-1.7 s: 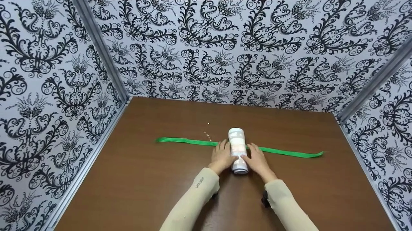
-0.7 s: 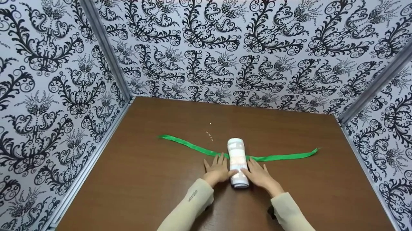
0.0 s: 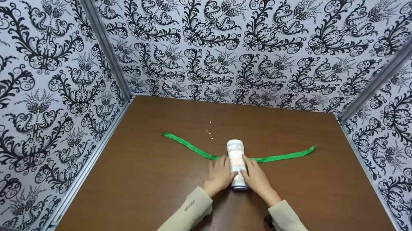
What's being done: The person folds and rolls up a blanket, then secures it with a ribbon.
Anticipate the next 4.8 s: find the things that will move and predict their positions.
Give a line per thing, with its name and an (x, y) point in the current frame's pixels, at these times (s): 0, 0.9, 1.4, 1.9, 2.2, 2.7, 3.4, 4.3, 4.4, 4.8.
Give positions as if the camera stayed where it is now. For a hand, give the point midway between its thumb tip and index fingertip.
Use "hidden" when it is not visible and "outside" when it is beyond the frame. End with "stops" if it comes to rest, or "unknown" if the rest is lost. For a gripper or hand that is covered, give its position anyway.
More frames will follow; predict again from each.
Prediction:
green ribbon: (249, 160) (246, 161) (247, 161) (247, 161) (247, 160) (246, 160) (234, 162) (244, 160) (245, 160) (247, 163)
left hand: (233, 166) (189, 145) (171, 140) (172, 137) (171, 140) (174, 147) (233, 164) (237, 169) (238, 169) (243, 171)
right hand: (244, 164) (254, 163) (257, 164) (253, 161) (252, 163) (247, 162) (234, 159) (271, 172) (275, 173) (285, 189)

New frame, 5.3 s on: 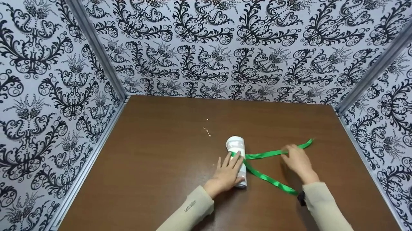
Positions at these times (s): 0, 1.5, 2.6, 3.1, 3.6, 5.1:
green ribbon: (247, 158) (235, 156) (235, 159) (240, 159) (240, 156) (239, 155)
left hand: (245, 170) (229, 164) (220, 165) (238, 162) (235, 160) (236, 157)
right hand: (282, 158) (231, 169) (250, 166) (249, 165) (249, 151) (244, 157)

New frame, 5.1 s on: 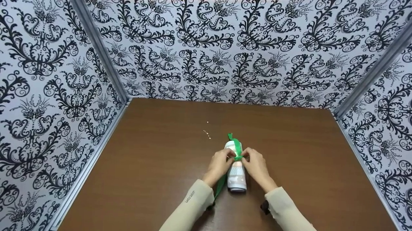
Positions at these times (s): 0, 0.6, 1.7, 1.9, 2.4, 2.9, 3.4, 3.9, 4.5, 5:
left hand: (236, 159) (236, 158) (233, 160) (232, 160) (223, 165) (216, 166) (219, 169) (229, 165) (233, 160) (229, 164)
right hand: (243, 159) (246, 164) (244, 169) (251, 170) (268, 162) (278, 171) (275, 172) (236, 162) (236, 160) (239, 158)

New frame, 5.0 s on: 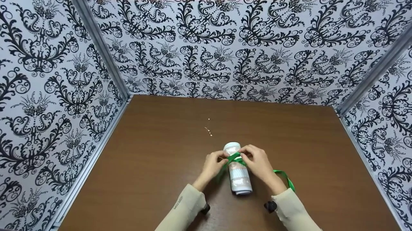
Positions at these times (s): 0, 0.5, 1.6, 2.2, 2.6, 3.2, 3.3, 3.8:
left hand: (230, 161) (234, 159) (241, 162) (240, 160) (238, 159) (234, 157) (232, 156) (227, 159)
right hand: (240, 155) (243, 155) (245, 142) (242, 157) (239, 156) (240, 156) (242, 156) (244, 158)

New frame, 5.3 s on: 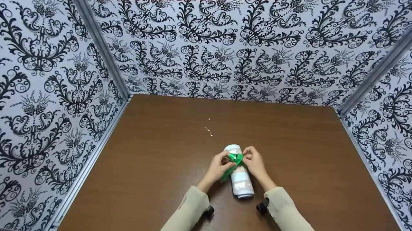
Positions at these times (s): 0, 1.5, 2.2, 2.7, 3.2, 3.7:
left hand: (236, 163) (236, 159) (223, 169) (221, 172) (232, 180) unknown
right hand: (243, 158) (238, 163) (257, 163) (259, 166) (254, 177) unknown

